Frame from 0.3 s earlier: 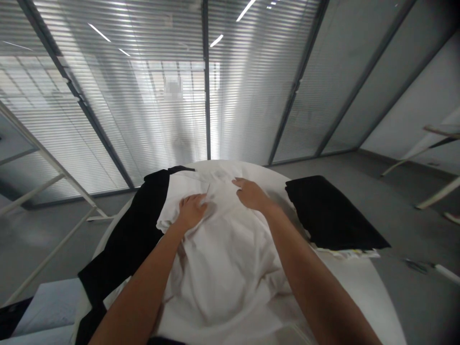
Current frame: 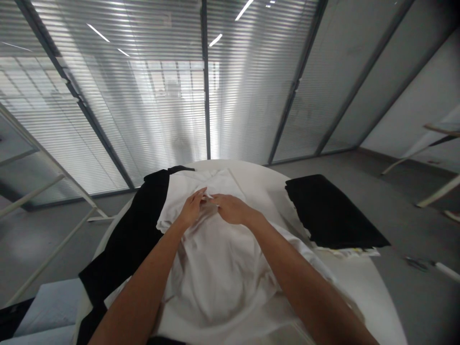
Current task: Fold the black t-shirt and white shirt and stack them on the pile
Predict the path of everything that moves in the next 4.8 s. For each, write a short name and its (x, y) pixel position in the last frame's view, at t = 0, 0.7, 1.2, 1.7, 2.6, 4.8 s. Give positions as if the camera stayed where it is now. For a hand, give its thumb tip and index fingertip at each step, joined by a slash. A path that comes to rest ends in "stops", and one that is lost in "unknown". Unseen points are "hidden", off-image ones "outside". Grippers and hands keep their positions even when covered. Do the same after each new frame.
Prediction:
white shirt: (221, 253) (221, 252) (220, 255) (214, 258) (198, 252) (236, 227)
left hand: (203, 192)/(208, 188) (209, 197)/(205, 189) (203, 207)/(199, 186) (196, 203)/(192, 181) (175, 198)/(172, 182) (213, 188)/(215, 186)
right hand: (221, 208)/(207, 204) (223, 218)/(223, 216) (215, 223)/(215, 221) (204, 226)/(209, 226) (176, 229)/(170, 223) (263, 193)/(261, 192)

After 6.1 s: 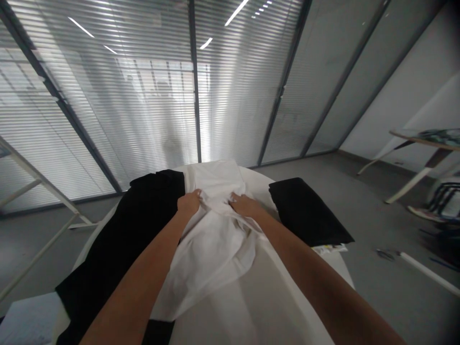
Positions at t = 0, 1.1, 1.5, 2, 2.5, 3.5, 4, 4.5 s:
white shirt: (217, 225) (222, 210) (225, 218) (224, 220) (224, 227) (225, 226) (221, 231) (220, 228)
left hand: (199, 196)/(200, 194) (213, 221)/(211, 208) (216, 243)/(214, 225) (216, 257)/(223, 243) (202, 242)/(203, 220) (203, 234)/(206, 226) (201, 239)/(207, 229) (216, 247)/(212, 221)

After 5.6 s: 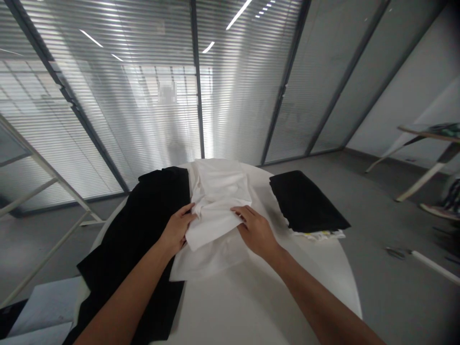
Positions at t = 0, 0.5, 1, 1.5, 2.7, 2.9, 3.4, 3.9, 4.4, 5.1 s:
white shirt: (219, 213) (217, 216) (216, 217) (217, 218) (220, 223) (220, 223) (219, 224) (222, 235) (224, 245) (226, 248)
left hand: (199, 214)/(195, 204) (197, 211)/(196, 201) (189, 227)/(194, 216) (187, 234)/(188, 233) (181, 264)/(190, 251) (187, 257)/(190, 250) (196, 243)/(195, 229) (202, 230)/(202, 226) (203, 240)/(205, 236) (193, 230)/(199, 224)
right hand: (243, 223)/(231, 213) (238, 237)/(226, 223) (256, 246)/(231, 240) (256, 253)/(236, 236) (256, 259)/(254, 260) (248, 253)/(255, 260) (244, 238)/(246, 243) (242, 234)/(236, 233) (246, 228)/(248, 233) (258, 244)/(274, 255)

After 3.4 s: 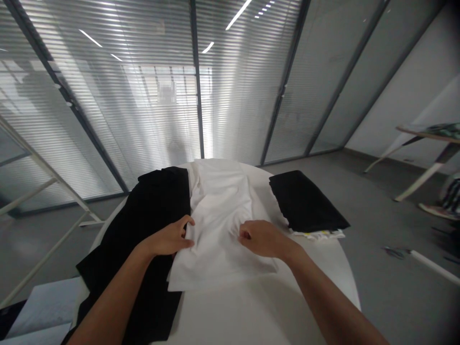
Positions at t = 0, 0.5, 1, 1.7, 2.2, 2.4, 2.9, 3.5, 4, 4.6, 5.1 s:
white shirt: (219, 224) (222, 235) (224, 245) (226, 248) (227, 248) (230, 250) (229, 252) (230, 252) (228, 252) (228, 254) (227, 257)
left hand: (197, 243)/(195, 229) (202, 230)/(202, 226) (203, 240)/(205, 236) (193, 230)/(199, 224) (199, 227)/(205, 220) (201, 236)/(208, 231) (201, 214)/(200, 207) (201, 224)/(201, 212) (189, 226)/(194, 214) (207, 241)/(217, 232) (210, 238)/(215, 231)
right hand: (244, 238)/(246, 243) (242, 234)/(236, 233) (246, 228)/(248, 233) (259, 244)/(274, 255) (257, 237)/(255, 233) (262, 245)/(265, 246) (261, 230)/(254, 226) (266, 249)/(254, 231) (262, 244)/(252, 241) (244, 240)/(237, 233) (241, 232)/(240, 235)

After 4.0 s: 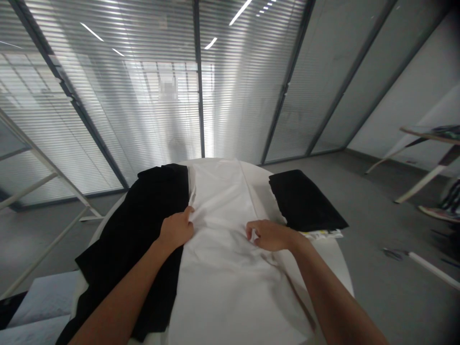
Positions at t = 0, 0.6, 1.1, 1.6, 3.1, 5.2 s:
white shirt: (226, 249) (225, 251) (224, 254) (225, 253) (227, 258) (229, 262)
left hand: (187, 222)/(193, 210) (205, 237)/(215, 229) (208, 234)/(213, 228) (207, 232)/(212, 222) (206, 228)/(209, 217) (193, 201)/(188, 197)
right hand: (260, 242)/(250, 239) (242, 237)/(235, 230) (239, 229)/(238, 232) (238, 233)/(238, 233) (240, 220)/(238, 213) (250, 194)/(250, 189)

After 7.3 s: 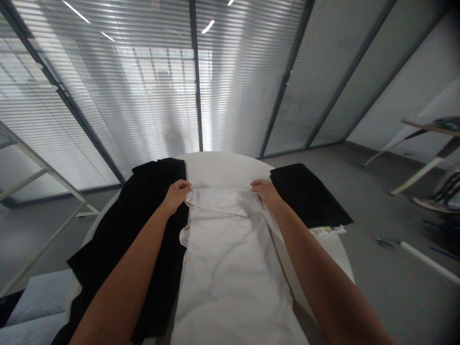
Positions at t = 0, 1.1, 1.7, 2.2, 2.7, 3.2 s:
left hand: (192, 190)/(191, 187) (192, 196)/(191, 193) (194, 189)/(191, 183) (186, 185)/(181, 178) (185, 184)/(187, 180) (196, 200)/(196, 191)

